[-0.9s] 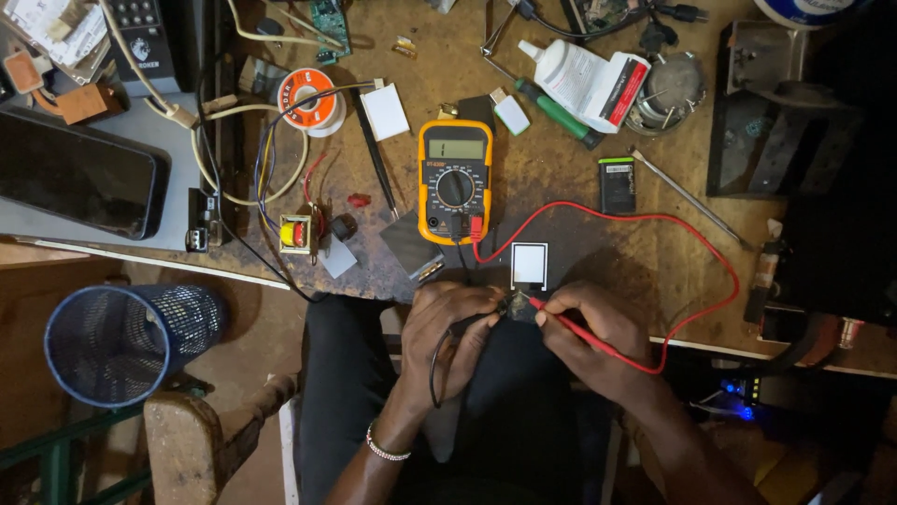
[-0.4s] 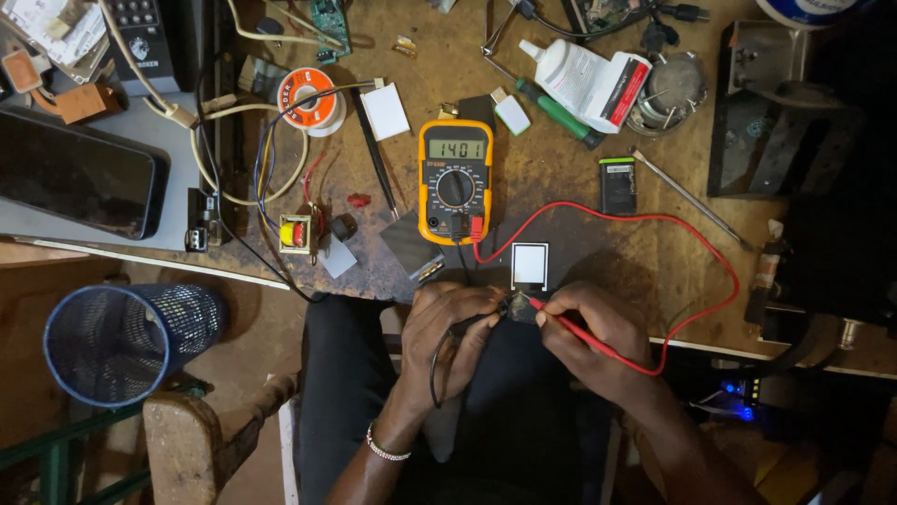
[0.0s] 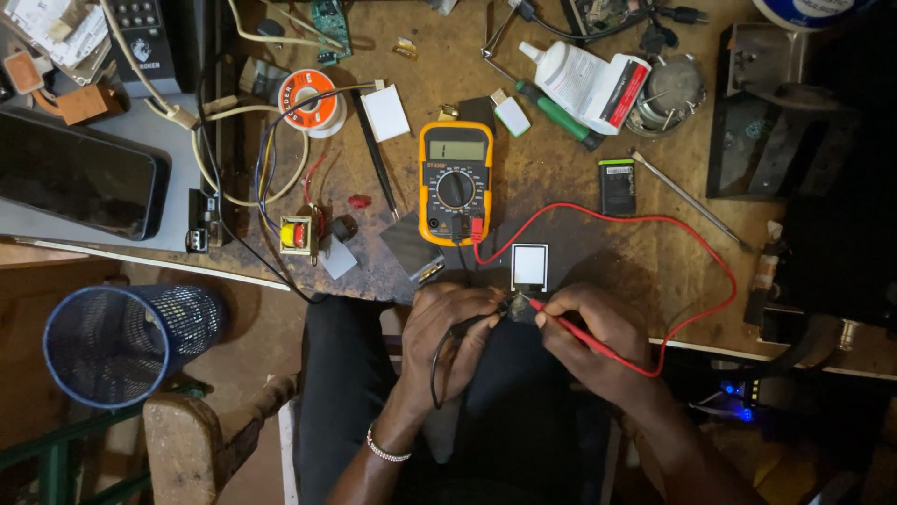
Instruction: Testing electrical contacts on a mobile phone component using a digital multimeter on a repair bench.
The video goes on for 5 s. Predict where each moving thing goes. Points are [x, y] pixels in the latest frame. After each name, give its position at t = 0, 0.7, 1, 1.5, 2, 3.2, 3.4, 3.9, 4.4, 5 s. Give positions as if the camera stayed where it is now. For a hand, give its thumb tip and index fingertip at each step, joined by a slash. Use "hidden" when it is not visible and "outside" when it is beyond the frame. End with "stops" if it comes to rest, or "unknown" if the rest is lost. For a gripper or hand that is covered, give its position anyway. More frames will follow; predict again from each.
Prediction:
red multimeter probe: [566, 324] [569, 327] [580, 331] [560, 315] [569, 317] [586, 309] [595, 308] [582, 323] [581, 325] [594, 301]
black multimeter probe: [472, 320] [473, 322] [477, 336] [510, 350] [524, 327] [538, 309] [545, 320] [527, 344] [515, 350] [486, 351]
left hand: [498, 314]/[500, 301] [496, 317]/[498, 304] [507, 332]/[509, 320] [526, 352]/[533, 336] [323, 405]/[358, 329] [580, 464]/[723, 452] outside [478, 347]/[509, 320] [544, 348]/[545, 316] [506, 334]/[511, 315]
right hand: [539, 316]/[546, 312] [544, 316]/[551, 311] [546, 316]/[537, 312] [533, 320]/[525, 310] [539, 319]/[535, 311] [558, 308]/[558, 301] [569, 309]/[567, 301] [554, 321]/[548, 310] [553, 321]/[544, 310] [578, 295]/[570, 269]

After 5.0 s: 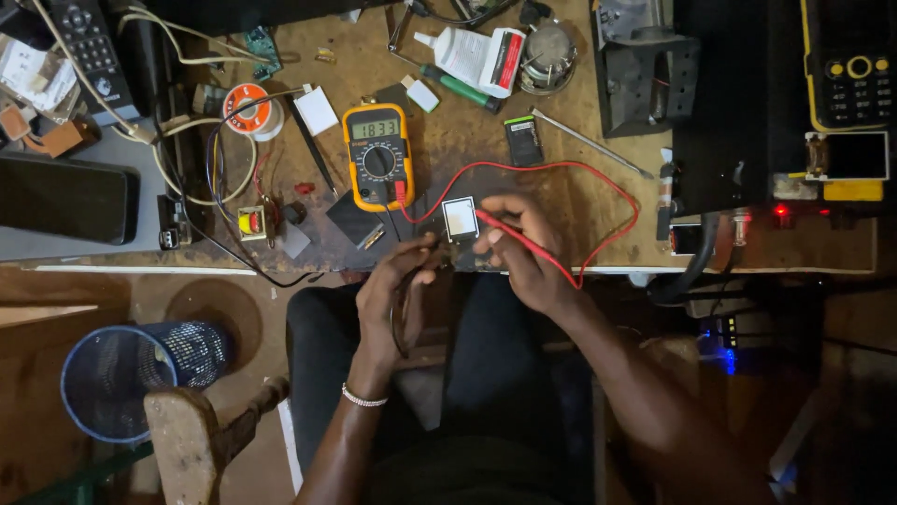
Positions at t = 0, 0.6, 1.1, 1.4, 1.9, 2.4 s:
red multimeter probe: [510, 234] [505, 242] [507, 237] [506, 236] [504, 254] [500, 254]
left hand: [425, 263]/[426, 247] [433, 276]/[435, 262] [443, 272]/[441, 257] [434, 263]/[432, 252] stops
right hand: [494, 231]/[487, 212] [478, 235]/[469, 220] [481, 235]/[472, 228] [484, 239]/[477, 230] [479, 242]/[485, 237] [476, 241]/[485, 237]

